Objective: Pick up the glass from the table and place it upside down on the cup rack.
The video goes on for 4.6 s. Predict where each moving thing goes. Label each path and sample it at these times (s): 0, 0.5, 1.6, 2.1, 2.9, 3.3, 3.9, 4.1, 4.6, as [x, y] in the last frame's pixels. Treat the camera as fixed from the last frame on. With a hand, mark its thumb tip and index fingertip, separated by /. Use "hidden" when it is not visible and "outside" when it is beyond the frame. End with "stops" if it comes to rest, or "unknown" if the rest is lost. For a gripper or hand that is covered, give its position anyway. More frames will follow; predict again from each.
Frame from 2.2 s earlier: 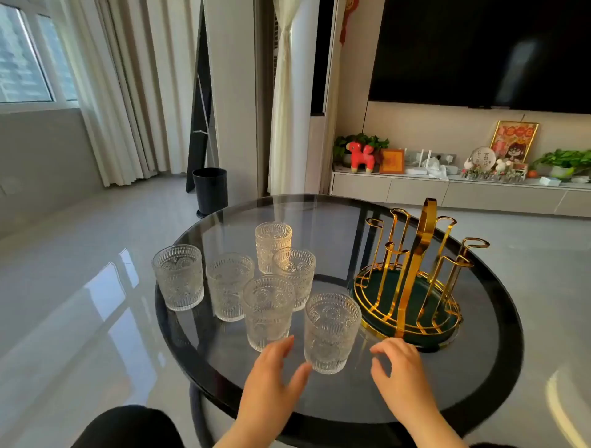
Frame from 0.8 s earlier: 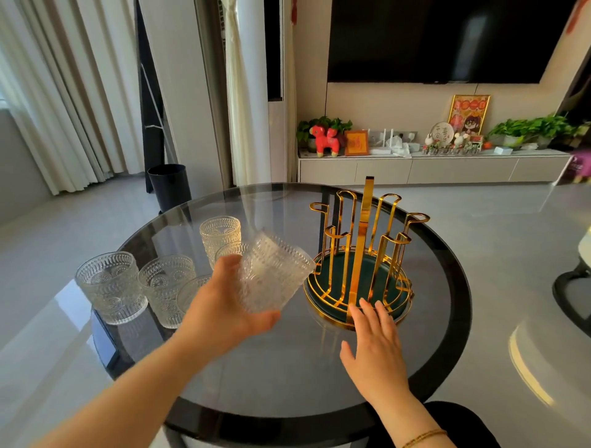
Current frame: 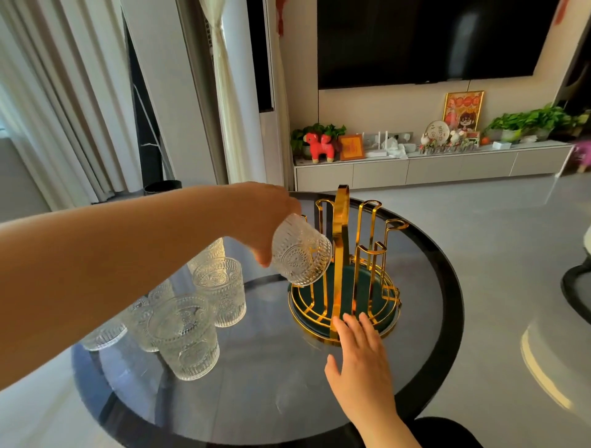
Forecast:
clear embossed glass tumbler: [300, 249] [308, 257] [307, 270] stops
clear embossed glass tumbler: [185, 337] [185, 337] [185, 337] [185, 337] [179, 339] [181, 287] [236, 202] [263, 190] [294, 205]
left hand: [272, 255]/[295, 201] [303, 267]/[312, 208] [257, 277]/[262, 257] [186, 368]/[162, 344] [210, 365]/[163, 336] [191, 325]/[164, 281] [234, 203]/[226, 169] [272, 176]/[253, 163] [315, 193]/[293, 176]
right hand: [323, 343]/[331, 304] [324, 375]/[332, 333] [329, 359]/[334, 326] [262, 368]/[264, 340] [263, 369]/[266, 343] [286, 373]/[284, 351] [304, 351]/[308, 327] [289, 422]/[299, 369] unknown

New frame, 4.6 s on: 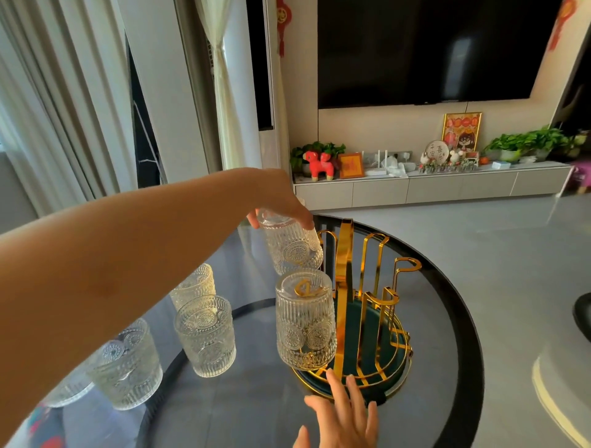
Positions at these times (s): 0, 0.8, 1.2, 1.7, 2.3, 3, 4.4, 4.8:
clear embossed glass tumbler: [292, 240] [295, 255] [297, 256] [289, 260] stops
gold cup rack with green tray: [348, 316] [348, 316] [348, 316] [348, 316] [348, 316] [311, 313] [317, 315] [317, 315]
left hand: [315, 228]/[291, 208] [308, 266]/[320, 239] [312, 261]/[321, 237] [253, 237]/[261, 236] [130, 399]/[65, 368] [152, 380]/[102, 361] unknown

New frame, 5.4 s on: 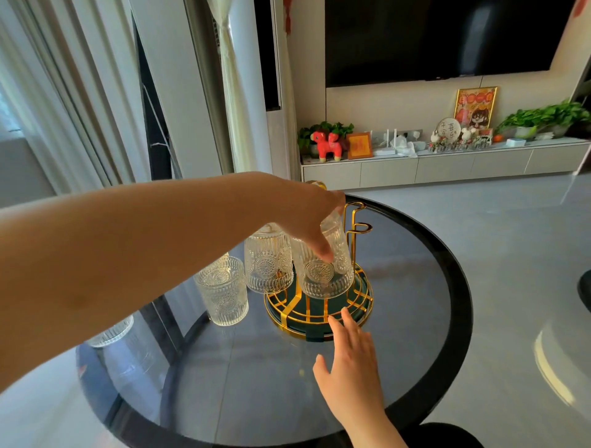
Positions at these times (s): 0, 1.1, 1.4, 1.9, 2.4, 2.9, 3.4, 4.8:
clear embossed glass tumbler: [322, 257] [260, 237] stops
clear embossed glass tumbler: [223, 290] [223, 290] [223, 290] [223, 290] [223, 290] [222, 288] [225, 286] [247, 225]
left hand: [326, 261]/[337, 211] [302, 199]/[296, 200] [303, 197]/[307, 195] [291, 183]/[300, 177] [203, 245]/[213, 235] [239, 314]/[204, 285] [244, 307]/[207, 286] [223, 245]/[242, 191]
right hand: [313, 342]/[326, 303] [354, 318]/[356, 286] [352, 338]/[354, 315] [288, 397]/[281, 356] [308, 344]/[304, 310] [310, 340]/[310, 321] [303, 320]/[312, 307] [300, 327]/[302, 294]

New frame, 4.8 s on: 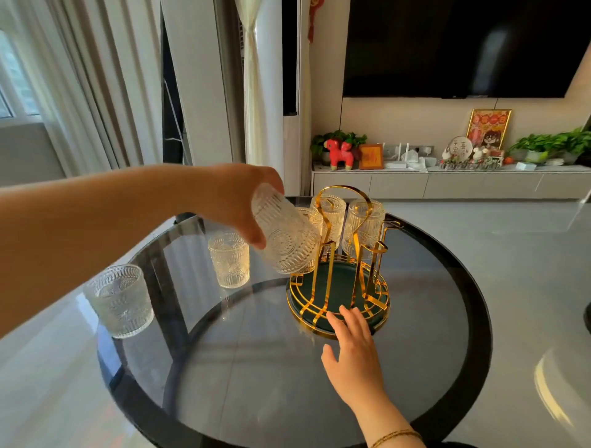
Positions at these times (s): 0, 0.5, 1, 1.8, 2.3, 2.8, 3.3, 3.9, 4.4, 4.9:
clear embossed glass tumbler: [284, 231] [301, 245] [315, 258] [316, 266] stops
clear embossed glass tumbler: [120, 300] [120, 300] [120, 300] [120, 300] [120, 300] [118, 295] [129, 297] [192, 244] [334, 217] [380, 241]
right hand: [322, 335]/[325, 302] [322, 335]/[325, 303] [322, 335]/[325, 302] [322, 335]/[325, 303] [320, 340]/[325, 303] [313, 344]/[317, 308] [313, 344]/[316, 309] [334, 341]/[346, 308] stops

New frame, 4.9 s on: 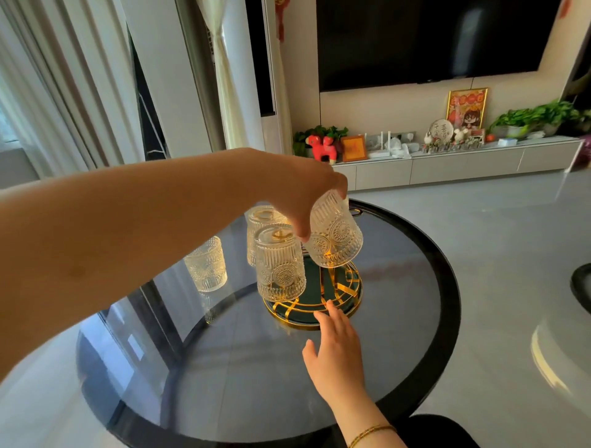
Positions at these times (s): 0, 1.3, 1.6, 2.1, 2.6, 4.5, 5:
clear embossed glass tumbler: [330, 229] [331, 263] stops
clear embossed glass tumbler: [206, 265] [206, 265] [206, 265] [206, 265] [203, 259] [339, 168] [350, 193]
left hand: [308, 232]/[337, 178] [330, 257]/[350, 218] [298, 231]/[305, 209] [186, 315]/[187, 305] [220, 276]/[184, 258] [322, 198]/[331, 136] unknown
right hand: [305, 331]/[313, 301] [304, 331]/[308, 306] [294, 354]/[298, 321] [243, 350]/[245, 323] [235, 338]/[239, 310] [310, 334]/[329, 295] [309, 334]/[325, 295]

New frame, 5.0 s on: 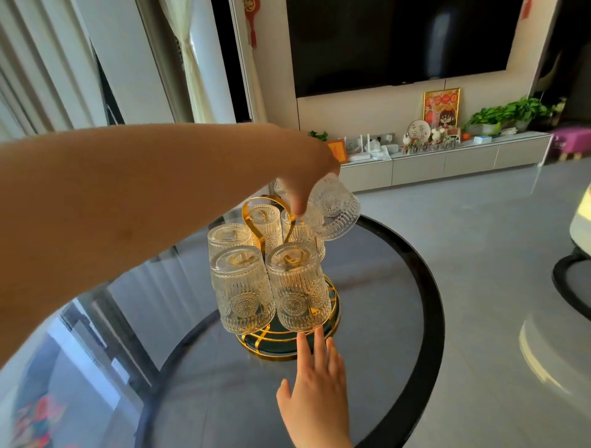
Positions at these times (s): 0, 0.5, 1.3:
clear embossed glass tumbler: [316, 208] [328, 229] [329, 252]

